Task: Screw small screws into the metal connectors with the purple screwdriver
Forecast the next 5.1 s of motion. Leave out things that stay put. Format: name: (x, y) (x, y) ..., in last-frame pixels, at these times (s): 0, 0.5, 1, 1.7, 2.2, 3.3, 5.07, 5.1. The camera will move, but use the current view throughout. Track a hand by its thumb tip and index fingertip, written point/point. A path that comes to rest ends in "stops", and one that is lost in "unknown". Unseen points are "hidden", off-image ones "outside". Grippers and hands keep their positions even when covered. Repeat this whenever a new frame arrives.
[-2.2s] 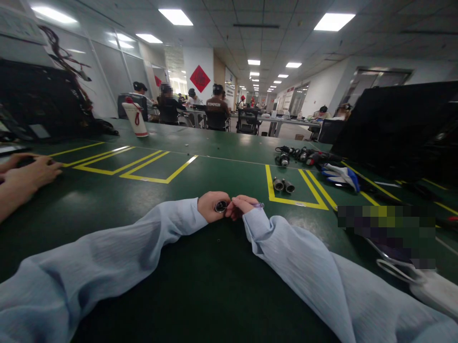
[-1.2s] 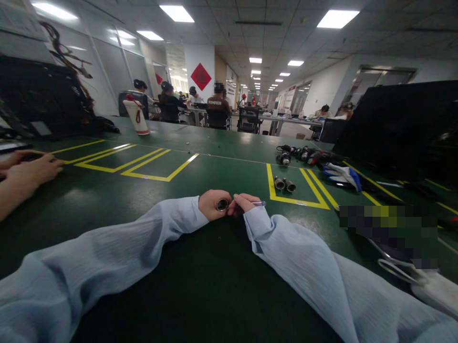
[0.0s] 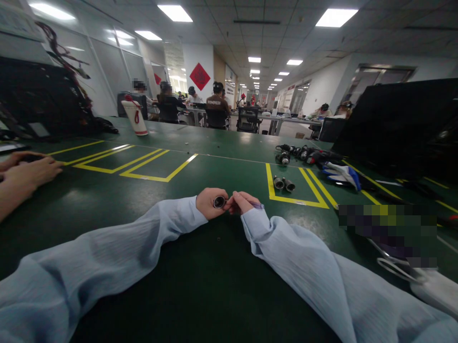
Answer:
purple screwdriver: (252, 206) (255, 202) (253, 202) (254, 201) (255, 201) (258, 199) (359, 139) (360, 139)
left hand: (227, 208)/(224, 206) (227, 209)/(224, 209) (226, 210)/(223, 210) (226, 212)/(224, 213) (227, 213)/(224, 214) (224, 207)/(227, 210) (334, 229)/(338, 223) (334, 228)/(338, 222)
right hand: (233, 192)/(229, 203) (235, 190)/(231, 203) (232, 190)/(230, 205) (234, 191)/(232, 206) (234, 192)/(231, 208) (241, 190)/(242, 204) (351, 123)/(348, 133) (352, 123)/(347, 132)

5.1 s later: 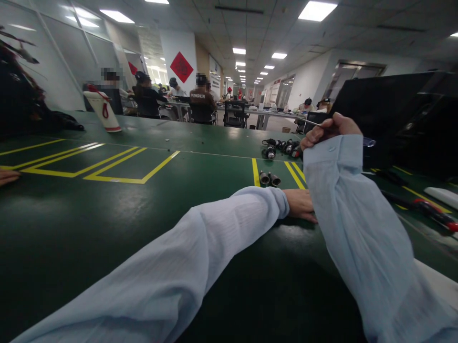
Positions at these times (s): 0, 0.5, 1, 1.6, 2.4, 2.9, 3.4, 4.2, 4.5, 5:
purple screwdriver: (340, 132) (340, 134) (285, 170) (247, 195) (213, 278) (214, 293) (215, 285) (220, 277) (214, 284) (241, 250)
metal connector: (264, 178) (264, 178) (264, 177) (246, 192) (187, 301) (192, 277) (195, 273) (196, 276) (198, 273) (190, 238)
left hand: (318, 221)/(321, 215) (305, 227)/(315, 214) (204, 259)/(218, 250) (201, 258)/(214, 250) (188, 334)/(207, 308) (189, 309)/(212, 308) (192, 297)/(207, 296) (186, 287)/(204, 276) (184, 293)/(203, 295) (184, 247)/(193, 226)
right hand: (332, 116)/(328, 125) (326, 108)/(314, 126) (264, 183)/(262, 179) (245, 202)/(243, 194) (193, 326)/(201, 283) (191, 313)/(203, 301) (193, 303)/(202, 292) (199, 290)/(212, 284) (202, 289)/(205, 296) (223, 236)/(213, 255)

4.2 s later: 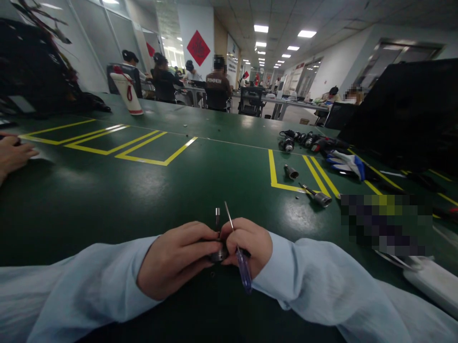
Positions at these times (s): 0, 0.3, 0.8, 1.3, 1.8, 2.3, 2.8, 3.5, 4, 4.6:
purple screwdriver: (240, 253) (235, 259) (262, 232) (272, 219) (277, 222) (255, 243) (254, 257) (265, 289) (257, 298) (253, 300)
metal connector: (218, 250) (220, 248) (213, 217) (218, 232) (217, 231) (208, 210) (214, 202) (216, 234) (215, 236) (214, 238)
left hand: (210, 257)/(226, 251) (209, 262)/(225, 266) (206, 224)/(214, 207) (209, 242)/(225, 228) (208, 240)/(223, 229) (205, 214)/(209, 201) (212, 206)/(213, 193) (219, 243)/(221, 222) (219, 244)/(220, 226) (216, 242)/(218, 229)
right hand: (221, 261)/(232, 258) (224, 260)/(226, 267) (246, 218)/(234, 234) (257, 205)/(248, 216) (261, 206)/(263, 222) (233, 228)/(245, 258) (227, 247)/(245, 270) (231, 273)/(242, 284) (219, 276)/(235, 286) (218, 284)/(234, 293)

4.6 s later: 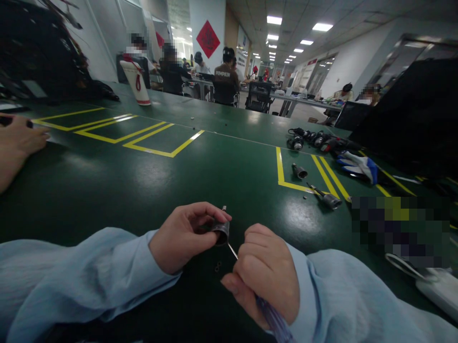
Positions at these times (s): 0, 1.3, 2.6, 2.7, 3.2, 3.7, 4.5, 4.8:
purple screwdriver: (263, 302) (258, 236) (258, 277) (258, 281) (256, 278) (258, 283) (260, 266) (258, 256)
metal connector: (220, 232) (220, 224) (222, 224) (222, 225) (222, 228) (222, 227) (218, 223) (219, 223)
small screw: (217, 270) (217, 270) hidden hidden hidden hidden hidden (221, 250)
left hand: (223, 237)/(226, 224) (224, 231)/(227, 213) (223, 230)/(226, 215) (221, 230)/(223, 218) (221, 231)/(222, 224) (221, 233)/(221, 223) (220, 227)/(220, 215) (222, 227)/(221, 217)
right hand: (228, 283)/(242, 292) (232, 223)/(245, 252) (229, 257)/(236, 268) (226, 259)/(235, 268) (225, 260)/(234, 266) (227, 262)/(236, 272) (230, 254)/(245, 279) (232, 242)/(241, 266)

